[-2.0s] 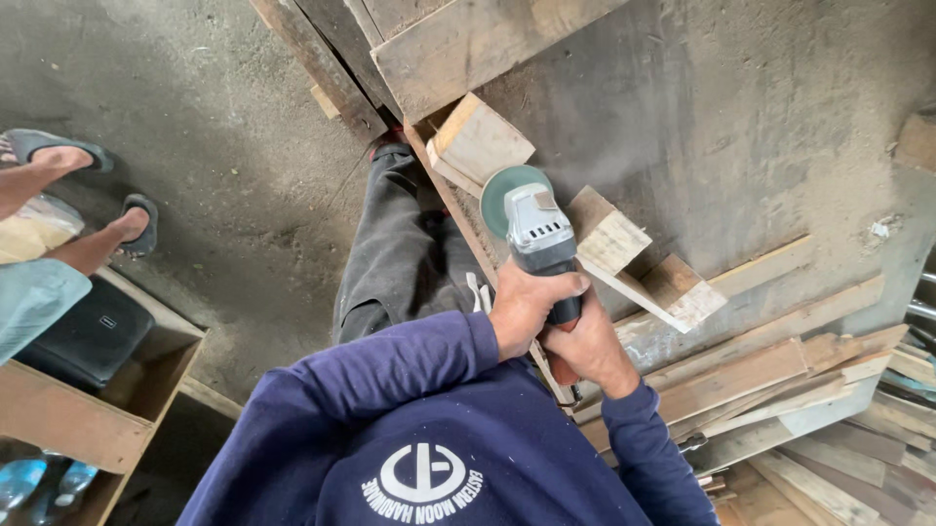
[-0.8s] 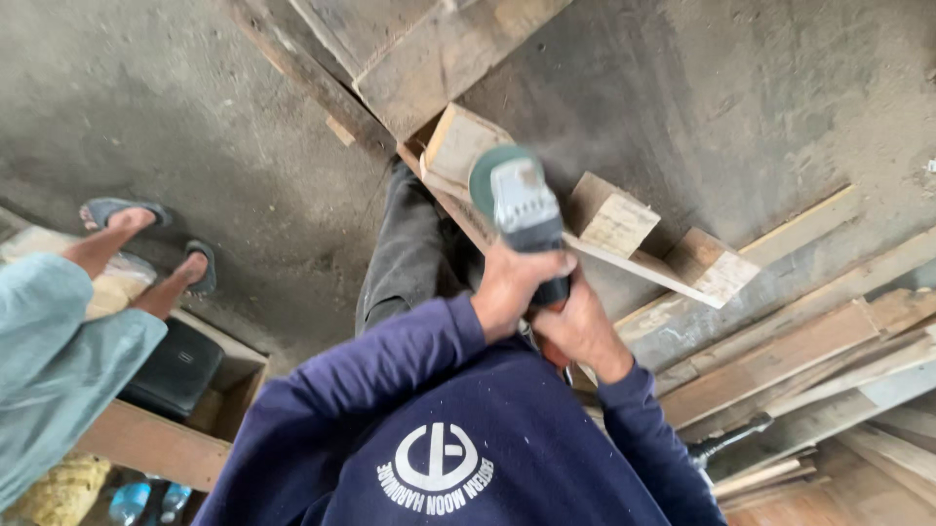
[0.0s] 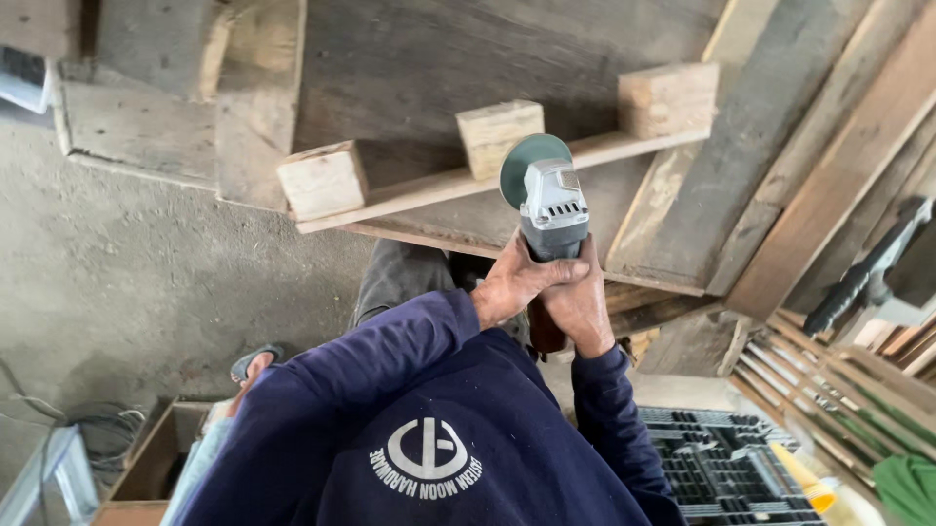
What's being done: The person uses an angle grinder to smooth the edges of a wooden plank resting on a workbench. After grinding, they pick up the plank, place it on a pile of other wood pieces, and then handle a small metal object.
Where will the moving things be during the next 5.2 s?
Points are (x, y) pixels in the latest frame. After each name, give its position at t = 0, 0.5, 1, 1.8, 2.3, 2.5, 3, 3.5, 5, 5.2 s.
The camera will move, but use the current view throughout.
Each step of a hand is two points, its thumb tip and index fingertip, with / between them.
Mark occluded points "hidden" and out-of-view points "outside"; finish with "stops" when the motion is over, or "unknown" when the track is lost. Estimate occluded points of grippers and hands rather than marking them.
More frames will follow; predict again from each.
angle grinder: (554, 238) (678, 295) (654, 330) (611, 398) (603, 419) (588, 393) (561, 367) (567, 358) (571, 345) (580, 358)
wooden plank with three blocks: (494, 158) (515, 151) (520, 168) (584, 182) (601, 156) (610, 180) (608, 184) (621, 196) (623, 194) (615, 183)
left hand: (583, 271)/(572, 225) (522, 154)/(506, 108) (571, 193)/(566, 146) (623, 242)/(658, 178) (571, 284)/(646, 265) (563, 296)/(647, 274) (641, 272)/(613, 267) (650, 276)/(624, 271) (648, 276)/(624, 268) (642, 268)/(615, 262)
right hand: (535, 268)/(562, 228) (658, 318)/(661, 295) (638, 340)/(639, 319) (605, 404)/(598, 388) (599, 423)/(588, 408) (588, 401)/(577, 382) (561, 376)/(554, 350) (562, 370)/(561, 343) (571, 356)/(559, 332) (577, 369)/(577, 339)

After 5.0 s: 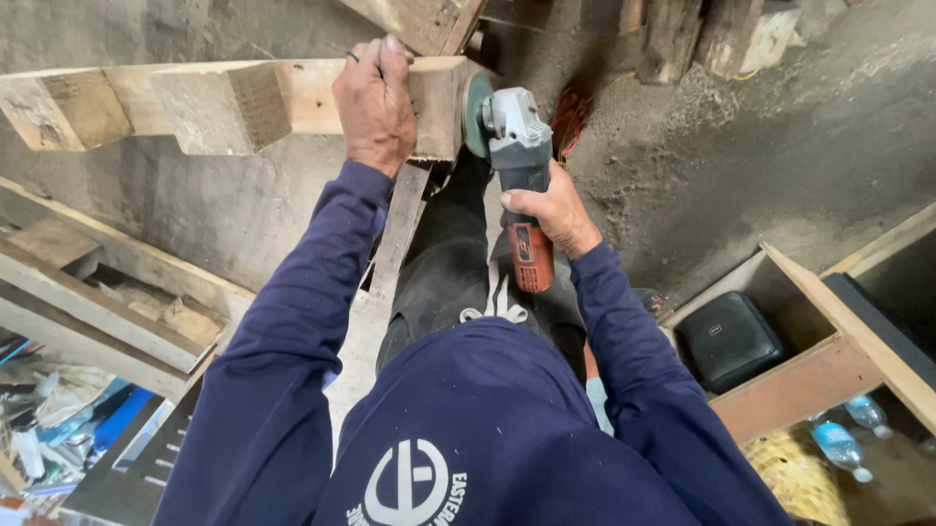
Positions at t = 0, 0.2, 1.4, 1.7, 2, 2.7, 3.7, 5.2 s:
angle grinder: (522, 172) (523, 184) (523, 197) (524, 170) (525, 171) (526, 163) (524, 178) (525, 159)
right hand: (507, 197)/(512, 170) (508, 212)/(509, 165) (513, 227)/(514, 191) (515, 197)/(516, 174) (514, 192)/(511, 170) (517, 186)/(512, 167) (519, 202)/(511, 184) (521, 181)/(515, 171)

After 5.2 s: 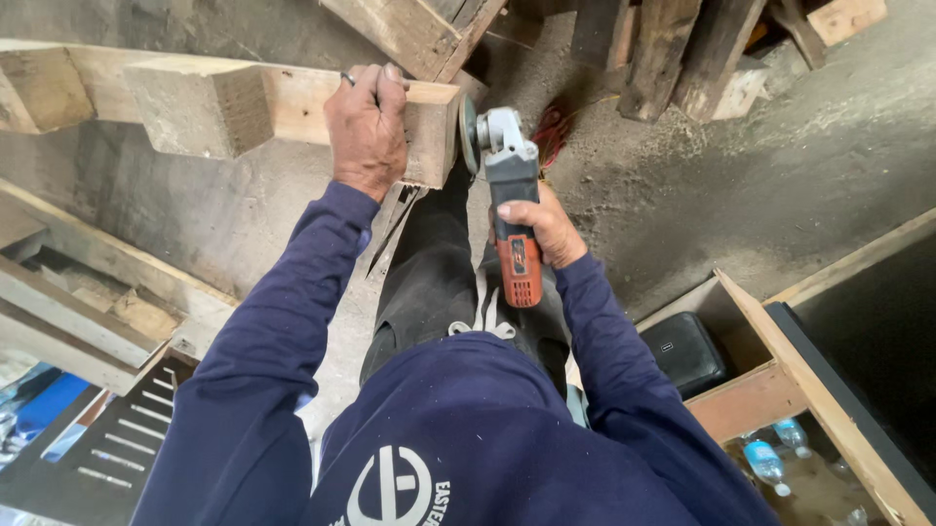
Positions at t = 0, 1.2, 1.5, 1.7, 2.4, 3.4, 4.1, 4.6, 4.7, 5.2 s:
angle grinder: (513, 186) (500, 216) (503, 209) (511, 208) (504, 216) (510, 180) (519, 170) (515, 196) (515, 182) (519, 179)
left hand: (394, 64)/(393, 94) (390, 63)/(397, 83) (391, 67)/(397, 85) (385, 56)/(390, 76) (387, 61)/(393, 76) (388, 65)/(391, 85) (387, 62)/(393, 84) (385, 59)/(392, 80) stops
right hand: (508, 208)/(502, 195) (491, 239)/(487, 208) (496, 233)/(492, 207) (498, 230)/(497, 193) (489, 241)/(492, 196) (496, 210)/(502, 177) (504, 198)/(511, 166) (506, 228)/(504, 187) (503, 210)/(503, 179) (509, 201)/(506, 175)

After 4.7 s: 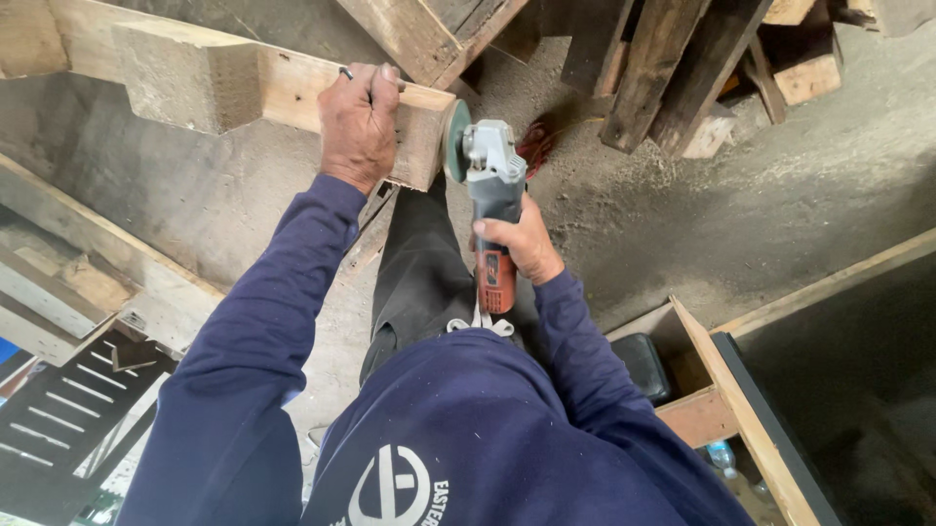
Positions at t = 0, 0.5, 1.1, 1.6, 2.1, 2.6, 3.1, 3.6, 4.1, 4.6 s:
angle grinder: (496, 200) (499, 198) (495, 210) (498, 199) (492, 210) (487, 217) (472, 252) (386, 227) (435, 222) (482, 245)
wooden plank with three blocks: (196, 73) (194, 78) (190, 72) (188, 76) (187, 72) (184, 84) (148, 84) (115, 42) outside outside
left hand: (389, 70)/(394, 89) (387, 71)/(392, 85) (389, 70)/(391, 88) (386, 68)/(392, 84) (386, 69)/(390, 86) (385, 67)/(393, 87) (274, 125)/(221, 69) (197, 63)/outside (281, 143)/(203, 60) (302, 139)/outside
right hand: (482, 226)/(484, 196) (488, 218)/(488, 193) (482, 233)/(482, 208) (489, 220)/(484, 203) (484, 229)/(479, 207) (475, 241)/(476, 219) (450, 278)/(465, 246) (364, 256)/(385, 215) (410, 247)/(429, 215) (458, 263)/(475, 238)

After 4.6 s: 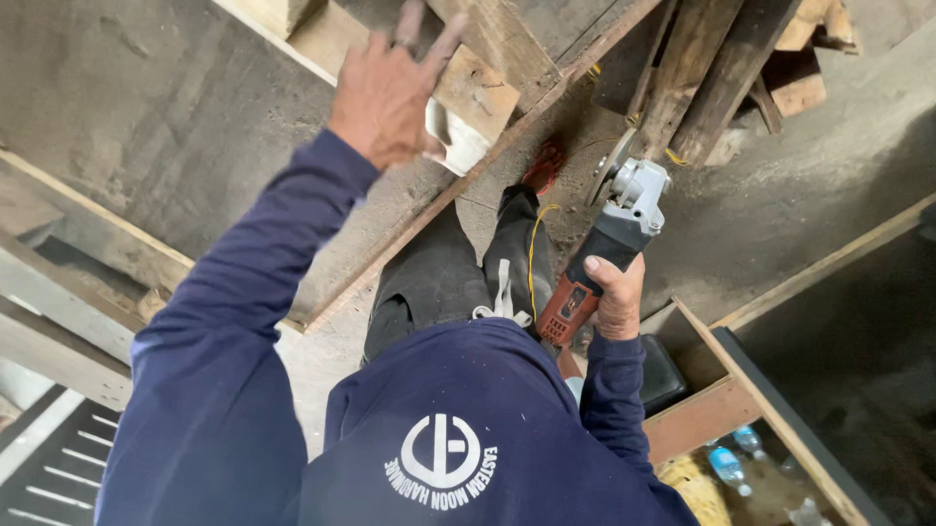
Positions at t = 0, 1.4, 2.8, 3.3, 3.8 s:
angle grinder: (611, 243) (554, 237) (564, 221) (560, 220) (542, 245)
wooden plank with three blocks: (300, 18) (351, 36) (346, 29) (341, 29) (336, 34)
left hand: (426, 158)/(437, 30) (508, 97)/(508, 91) (514, 86)/(506, 84) stops
right hand: (594, 260)/(596, 238) (545, 257)/(538, 230) (554, 237)/(548, 207) (545, 234)/(545, 208) (529, 261)/(531, 229)

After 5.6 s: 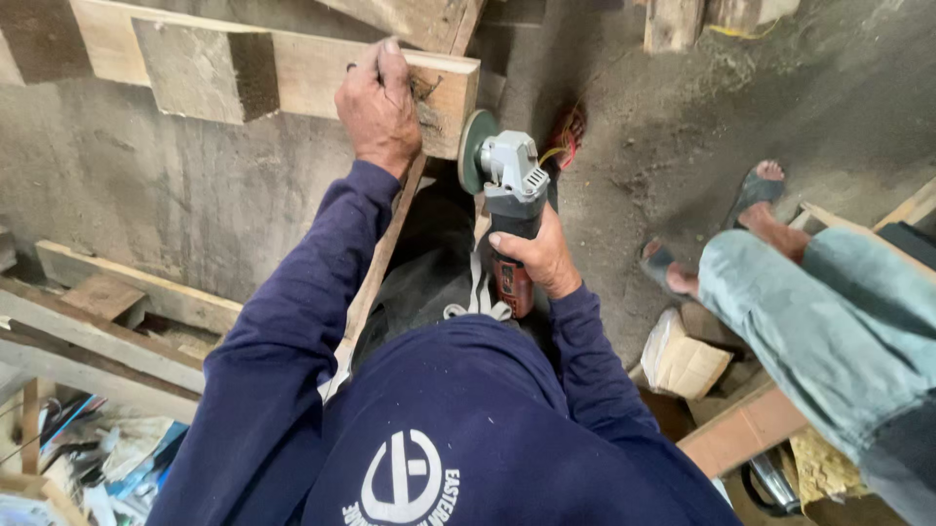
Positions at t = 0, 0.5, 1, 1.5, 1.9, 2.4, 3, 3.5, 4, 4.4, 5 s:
angle grinder: (513, 215) (521, 176) (529, 153) (518, 177) (523, 149) (520, 164) (522, 176) (525, 186) (520, 191) (505, 219) (523, 194)
right hand: (499, 234)/(502, 187) (503, 200)/(512, 162) (507, 174)/(521, 140) (502, 198)/(507, 161) (505, 173)/(514, 144) (505, 179)/(504, 142) (515, 204)/(507, 176) (519, 201)/(510, 179) (510, 210)/(502, 186) (494, 239)/(492, 200) (505, 215)/(510, 176)

